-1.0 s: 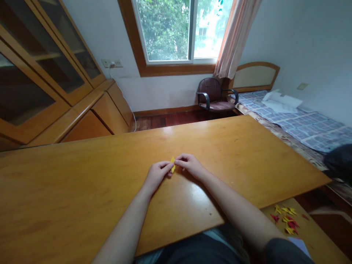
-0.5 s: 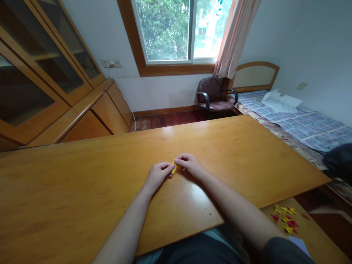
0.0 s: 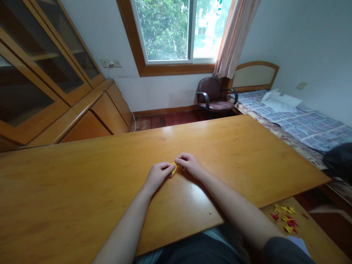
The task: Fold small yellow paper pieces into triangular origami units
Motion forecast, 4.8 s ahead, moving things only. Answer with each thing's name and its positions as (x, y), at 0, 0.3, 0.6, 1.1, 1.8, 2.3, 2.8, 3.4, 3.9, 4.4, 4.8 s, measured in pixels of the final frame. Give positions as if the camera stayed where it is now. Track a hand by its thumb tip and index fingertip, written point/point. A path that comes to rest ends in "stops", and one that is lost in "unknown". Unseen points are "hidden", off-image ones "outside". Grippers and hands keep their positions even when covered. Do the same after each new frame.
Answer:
small yellow folded paper: (174, 167) (175, 167) (174, 167) (173, 165) (173, 164) (172, 163) (171, 163) (171, 163) (174, 167) (169, 162) (169, 159)
left hand: (176, 166)/(175, 172) (176, 166)/(175, 173) (176, 166)/(174, 171) (175, 165)/(174, 168) (174, 163)/(173, 169) (173, 162)/(172, 168) (172, 163)/(171, 165) (172, 163)/(171, 167) (175, 165)/(174, 168) (170, 161)/(169, 162) (171, 163)/(170, 166)

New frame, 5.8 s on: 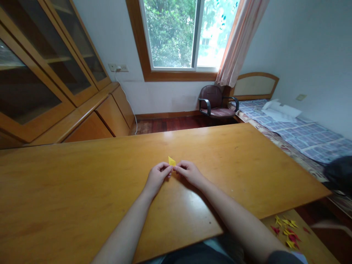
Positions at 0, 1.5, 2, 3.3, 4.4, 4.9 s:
left hand: (173, 167)/(172, 171) (168, 164)/(164, 170) (173, 167)/(170, 174) (173, 167)/(171, 172) stops

